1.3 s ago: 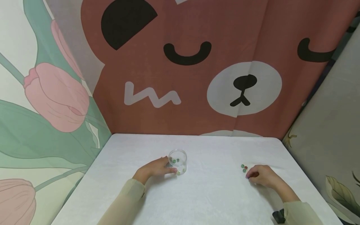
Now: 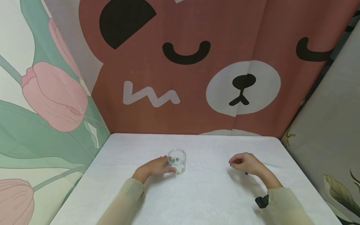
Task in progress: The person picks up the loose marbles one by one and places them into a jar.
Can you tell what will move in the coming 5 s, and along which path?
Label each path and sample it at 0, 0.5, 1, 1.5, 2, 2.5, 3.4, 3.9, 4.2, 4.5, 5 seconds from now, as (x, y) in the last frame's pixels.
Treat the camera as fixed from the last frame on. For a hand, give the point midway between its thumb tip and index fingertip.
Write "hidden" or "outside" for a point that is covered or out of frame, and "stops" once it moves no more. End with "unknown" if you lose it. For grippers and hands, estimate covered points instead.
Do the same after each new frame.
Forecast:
blue glass marble: (231, 165) (224, 162) (219, 161) (214, 160) (210, 161) (207, 160) (197, 157) (189, 155) (184, 155) (181, 155) (181, 163)
right hand: (232, 166) (226, 163) (221, 162) (216, 161) (212, 162) (209, 162) (198, 159) (190, 157) (185, 156) (183, 156) (181, 157)

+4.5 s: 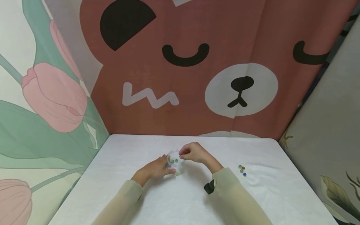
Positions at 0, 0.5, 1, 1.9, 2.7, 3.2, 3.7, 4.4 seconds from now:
blue glass marble: (180, 156) (180, 164) (180, 172) stops
right hand: (181, 157) (180, 158) (182, 157) (204, 158) (226, 166) (237, 170) (245, 173) (249, 175)

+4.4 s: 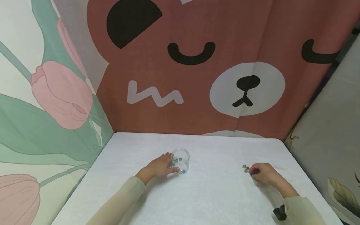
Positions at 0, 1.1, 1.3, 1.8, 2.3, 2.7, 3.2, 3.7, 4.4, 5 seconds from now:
blue glass marble: (251, 174) (233, 165) (228, 163) (218, 160) (210, 157) (203, 155) (193, 153) (187, 151) (178, 162) (178, 162)
right hand: (254, 175) (233, 166) (229, 164) (219, 161) (211, 158) (204, 156) (195, 154) (187, 153) (187, 152) (201, 153)

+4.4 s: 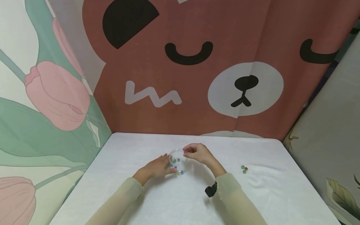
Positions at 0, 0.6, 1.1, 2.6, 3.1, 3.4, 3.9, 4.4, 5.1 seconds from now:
orange glass marble: (246, 168) (246, 168) (246, 168) (246, 168) (246, 168) (246, 168) (246, 168) (241, 164) (221, 159)
right hand: (185, 153) (199, 154) (219, 159) (249, 169) (249, 170) (248, 170) (248, 170) (242, 165) (222, 160)

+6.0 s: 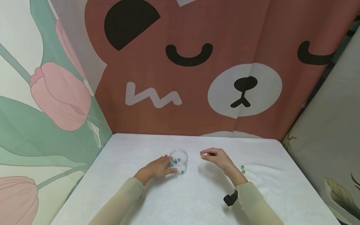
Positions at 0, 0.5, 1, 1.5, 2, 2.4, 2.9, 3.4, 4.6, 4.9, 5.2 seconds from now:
orange glass marble: (201, 154) (195, 153) (189, 152) (184, 151) hidden hidden hidden hidden hidden hidden hidden
right hand: (202, 155) (196, 154) (190, 153) (185, 153) (184, 153) (190, 153) (207, 152) (224, 155) (245, 165) stops

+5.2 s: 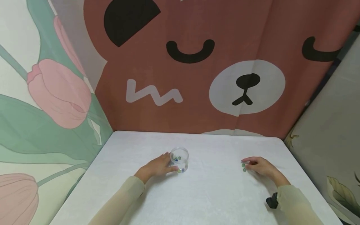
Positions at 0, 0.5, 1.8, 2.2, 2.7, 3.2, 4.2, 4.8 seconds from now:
green glass marble: (244, 165) (244, 165) (239, 160) (234, 156) (226, 154) (215, 152) (193, 151) (183, 153)
right hand: (246, 165) (245, 166) (241, 161) (235, 158) (227, 156) (216, 153) (193, 152) (184, 154)

